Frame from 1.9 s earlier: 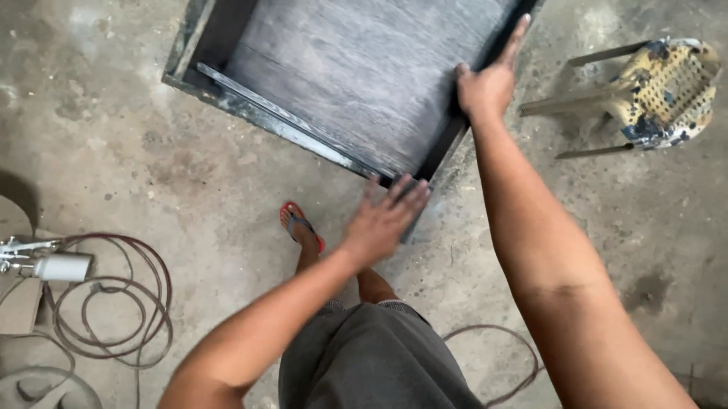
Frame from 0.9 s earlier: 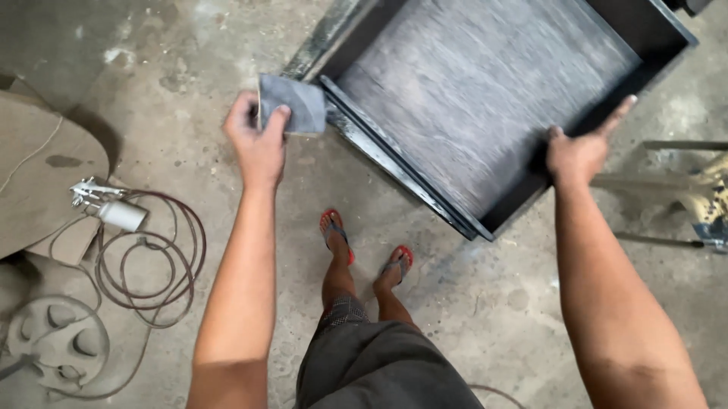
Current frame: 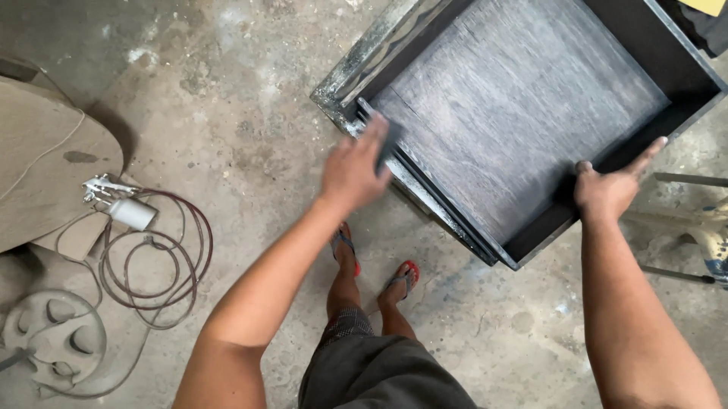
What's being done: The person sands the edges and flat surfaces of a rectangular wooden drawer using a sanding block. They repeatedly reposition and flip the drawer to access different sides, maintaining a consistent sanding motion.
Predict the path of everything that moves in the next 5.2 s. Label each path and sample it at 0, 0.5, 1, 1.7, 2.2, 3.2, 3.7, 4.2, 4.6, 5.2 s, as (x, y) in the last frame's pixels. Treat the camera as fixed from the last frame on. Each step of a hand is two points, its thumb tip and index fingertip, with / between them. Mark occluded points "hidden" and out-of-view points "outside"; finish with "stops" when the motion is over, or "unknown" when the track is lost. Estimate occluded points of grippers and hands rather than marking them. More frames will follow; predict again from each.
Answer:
dark wooden drawer: (518, 111) (519, 108) (517, 109) (512, 94) (534, 101) (518, 107) (514, 104) (517, 112) (509, 108) (509, 113)
gray sanding block: (384, 141) (376, 130) (374, 136) (374, 141) (342, 133) (393, 153) (403, 160) (398, 160) (446, 219) (494, 270)
left hand: (385, 164)/(384, 120) (371, 148)/(375, 105) (365, 160)/(376, 111) (369, 175)/(386, 119) (350, 126)/(342, 127) (377, 181)/(399, 125) (393, 184)/(411, 142) (390, 185)/(412, 162) (424, 226)/(466, 214) (481, 278)/(514, 269)
right hand: (584, 163)/(669, 141) (584, 162)/(670, 140) (583, 162)/(668, 141) (579, 168)/(671, 144) (597, 166)/(687, 144) (582, 166)/(663, 147) (585, 164)/(668, 144) stops

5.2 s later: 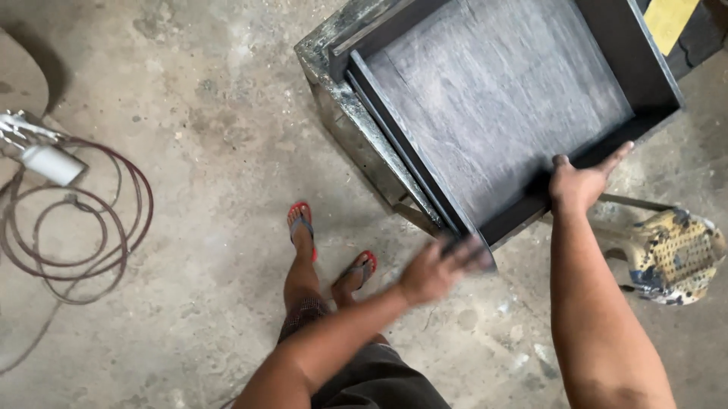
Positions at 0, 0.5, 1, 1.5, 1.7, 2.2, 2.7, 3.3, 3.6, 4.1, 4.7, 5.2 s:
dark wooden drawer: (495, 100) (562, 93) (539, 85) (569, 91) (563, 99) (523, 122) (501, 125) (490, 131) (490, 131) (489, 129) (492, 130) (498, 122)
gray sanding block: (466, 252) (446, 260) (530, 237) (578, 202) (557, 208) (541, 226) (567, 223) (541, 228) (543, 225) (546, 229) (552, 219) (498, 257)
left hand: (450, 261)/(488, 251) (405, 256)/(431, 253) (444, 226)/(451, 209) (471, 228)/(474, 198) (468, 229)/(467, 199) (461, 225)/(459, 201) (456, 228)/(452, 199) (457, 227)/(450, 199) (458, 227)/(451, 199) (456, 226)/(450, 199) (454, 229)/(452, 201) (459, 225)/(452, 199)
right hand: (561, 157)/(635, 144) (459, 305)/(477, 244) (519, 263)/(527, 242) (572, 223)/(579, 190) (531, 253)/(552, 201) (533, 258)/(532, 220) (556, 261)/(550, 217) (524, 263)/(534, 223) (528, 261)/(535, 219) (534, 260)/(540, 220) (547, 251)/(556, 212) (489, 293)/(493, 248)

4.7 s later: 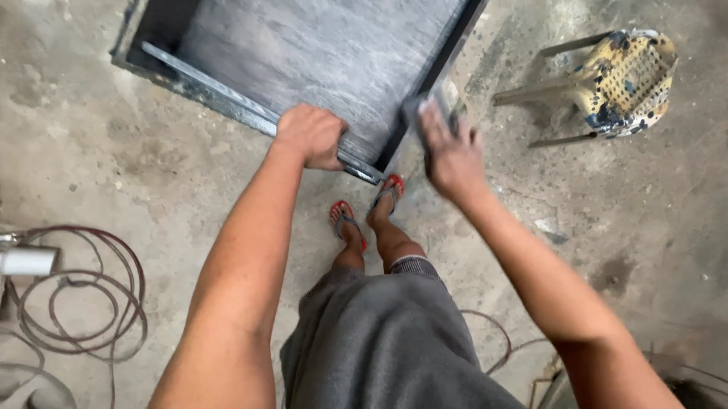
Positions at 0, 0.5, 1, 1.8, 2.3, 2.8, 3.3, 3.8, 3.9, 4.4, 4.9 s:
dark wooden drawer: (313, 57) (312, 47) (309, 42) (309, 40) (308, 38) (315, 20) (315, 18) (311, 10) (316, 15) (319, 13) (324, 13)
gray sanding block: (424, 116) (393, 175) (425, 105) (418, 110) (415, 108) (440, 60) (460, 16) (444, 50) (448, 45) (450, 47) (448, 56)
right hand: (433, 149)/(425, 107) (399, 211)/(384, 169) (420, 141)/(425, 98) (420, 153)/(426, 96) (426, 141)/(427, 94) (474, 103)/(447, 36) (478, 48)/outside (453, 93)/(436, 39) (461, 89)/(444, 40) (460, 95)/(447, 44) (460, 92)/(435, 53)

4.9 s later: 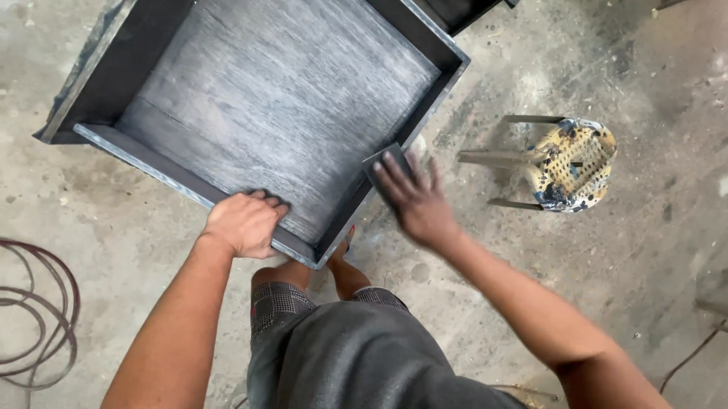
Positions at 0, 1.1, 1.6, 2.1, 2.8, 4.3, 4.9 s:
dark wooden drawer: (275, 108) (270, 99) (274, 97) (279, 89) (279, 92) stops
gray sanding block: (387, 170) (448, 87) (497, 123) (497, 103) (458, 91) (452, 99) (422, 152)
left hand: (278, 253)/(277, 218) (281, 255)/(280, 217) (283, 253)/(284, 215) (282, 252)/(288, 206) (285, 253)/(285, 215) stops
right hand: (396, 203)/(374, 167) (445, 126)/(448, 78) (490, 138)/(512, 116) (513, 110)/(533, 76) (450, 115)/(459, 78) (453, 125)/(447, 86) (421, 175)/(408, 148)

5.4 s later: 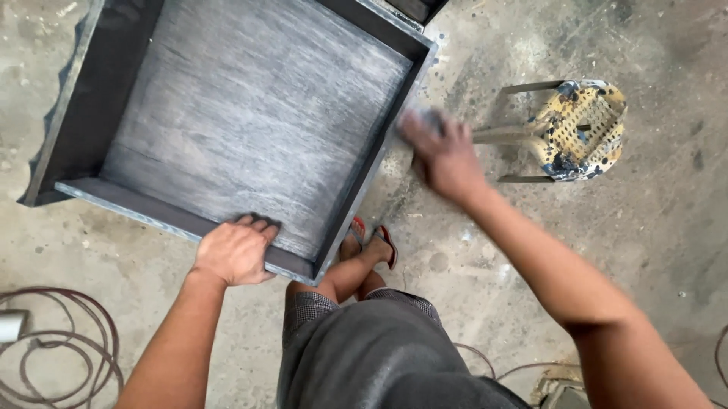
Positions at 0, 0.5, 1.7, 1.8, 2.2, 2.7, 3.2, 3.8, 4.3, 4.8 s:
dark wooden drawer: (245, 116) (250, 120) (249, 122) (248, 120) (246, 124) (248, 123) (250, 115) (251, 136) (252, 138) (245, 138)
gray sanding block: (423, 127) (416, 109) (426, 102) (397, 147) (368, 205) (433, 72) (431, 120) (403, 117) (422, 105) (314, 342)
left hand: (279, 274)/(274, 233) (281, 275)/(274, 233) (278, 276)/(272, 236) (278, 275)/(273, 235) (279, 276)/(271, 239) (277, 277)/(277, 226) (279, 272)/(277, 227) (270, 275)/(267, 240) (270, 270)/(268, 243) (276, 265)/(271, 248)
right hand: (423, 155)/(406, 122) (423, 140)/(403, 102) (432, 122)/(409, 97) (406, 175)/(378, 155) (378, 231)/(352, 214) (443, 106)/(421, 66) (421, 129)/(445, 96) (413, 104)/(420, 82) (442, 61)/(450, 43) (317, 342)/(325, 326)

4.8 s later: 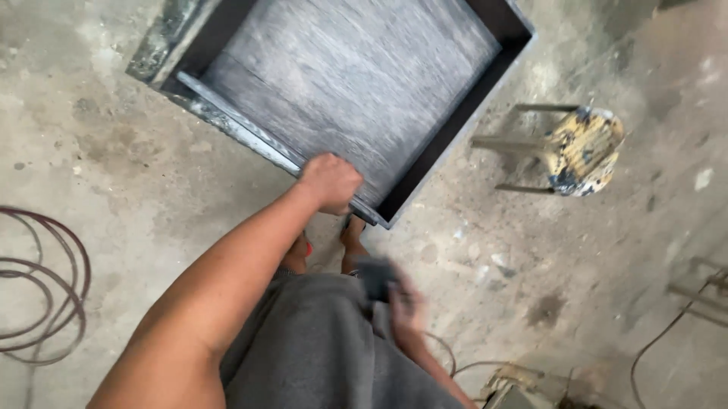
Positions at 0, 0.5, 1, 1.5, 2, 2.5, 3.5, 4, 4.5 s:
dark wooden drawer: (350, 80) (342, 62) (349, 63) (359, 67) (358, 65) (365, 67) (366, 73) (385, 48) (374, 53)
gray sanding block: (379, 279) (471, 110) (425, 115) (390, 210) (391, 205) (449, 128) (497, 50) (445, 48) (502, 46)
left hand: (348, 206)/(345, 190) (354, 212)/(343, 185) (375, 211)/(369, 215) (358, 147)/(346, 138) (356, 149)/(345, 142) (353, 149)/(344, 150) (377, 154)/(370, 150) (445, 64)/(438, 24) (529, 54)/(513, 59)
right hand: (382, 280)/(392, 266) (481, 111)/(488, 124) (434, 110)/(405, 75) (399, 224)/(407, 219) (399, 221)/(391, 208) (470, 144)/(476, 141) (527, 63)/(525, 57) (462, 20)/(457, 22) outside

